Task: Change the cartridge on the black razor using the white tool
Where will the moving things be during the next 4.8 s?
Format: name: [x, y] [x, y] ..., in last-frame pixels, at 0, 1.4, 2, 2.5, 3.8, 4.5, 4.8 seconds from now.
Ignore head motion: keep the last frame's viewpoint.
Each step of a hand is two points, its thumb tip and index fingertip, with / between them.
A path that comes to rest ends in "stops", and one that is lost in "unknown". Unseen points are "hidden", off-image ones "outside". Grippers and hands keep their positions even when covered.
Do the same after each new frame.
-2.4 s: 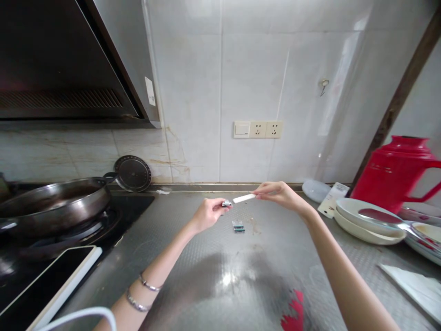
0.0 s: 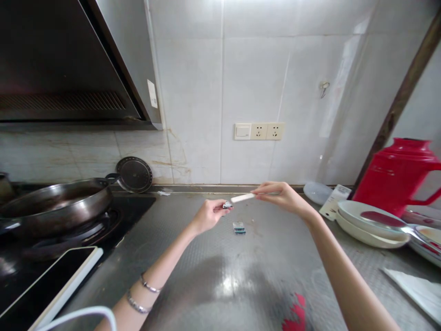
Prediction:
white brush tool: [252, 195] [248, 196] [247, 198] [251, 196] [242, 213] [237, 215] [235, 216]
left hand: [230, 211]/[234, 209] [231, 212]/[235, 210] [231, 212]/[235, 210] [231, 211]/[234, 209] [230, 208]/[226, 208] stops
right hand: [256, 197]/[249, 195] [252, 199]/[245, 197] [254, 199]/[246, 196] [256, 198]/[248, 196] [242, 212]/[237, 201] [236, 215]/[235, 202] [233, 217]/[234, 204]

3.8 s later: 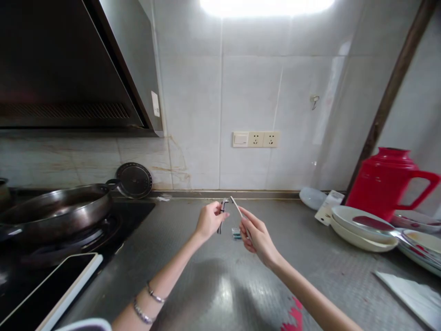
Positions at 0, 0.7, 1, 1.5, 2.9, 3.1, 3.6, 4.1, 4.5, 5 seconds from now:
white brush tool: [242, 218] [237, 220] [234, 222] [238, 220] [236, 223] [235, 222] [234, 226] [240, 221] [238, 220] [235, 225]
right hand: [241, 217]/[236, 207] [236, 220]/[234, 208] [233, 223]/[234, 210] [236, 224]/[237, 210] [236, 222]/[234, 210] [234, 222]/[232, 209] [234, 225]/[231, 212] [237, 222]/[237, 208] [235, 224]/[237, 209] [235, 225]/[237, 211]

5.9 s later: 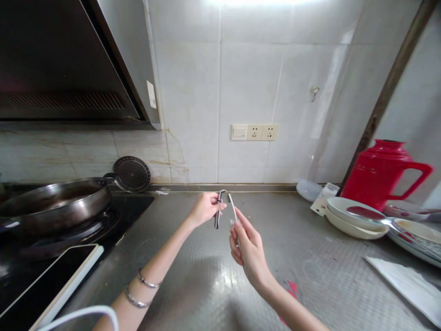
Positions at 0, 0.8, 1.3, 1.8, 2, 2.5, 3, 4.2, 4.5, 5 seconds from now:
black razor handle: [218, 210] [221, 204] [224, 206] [225, 209] [223, 210] [225, 216] [226, 222] [226, 223] [225, 212] [224, 199]
white brush tool: [236, 218] [250, 185] [252, 194] [244, 199] [249, 194] [247, 196] [243, 198] [246, 197] [262, 177] [255, 189]
left hand: [228, 205]/[224, 205] [228, 205]/[228, 205] [229, 208]/[231, 209] [231, 210]/[232, 211] [230, 211]/[231, 212] [233, 214]/[235, 214] [233, 217]/[237, 219] [233, 218]/[235, 219] [233, 211]/[231, 212] [227, 204]/[228, 206]
right hand: [236, 221]/[233, 207] [249, 188]/[242, 184] [246, 199]/[243, 196] [243, 203]/[239, 200] [245, 198]/[241, 196] [245, 199]/[241, 197] [243, 202]/[239, 199] [245, 202]/[241, 199] [260, 181]/[254, 177] [259, 191]/[248, 184]

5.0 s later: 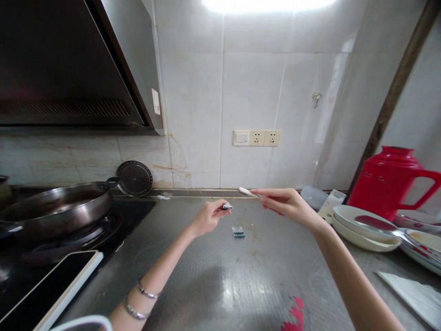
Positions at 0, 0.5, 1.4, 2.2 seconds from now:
black razor handle: [226, 207] [227, 208] [227, 210] [224, 220]
white brush tool: [258, 197] [249, 215] [250, 217] [246, 219]
right hand: [262, 200]/[251, 192] [249, 219]/[239, 213] [251, 219]/[240, 216] [237, 203]/[239, 210]

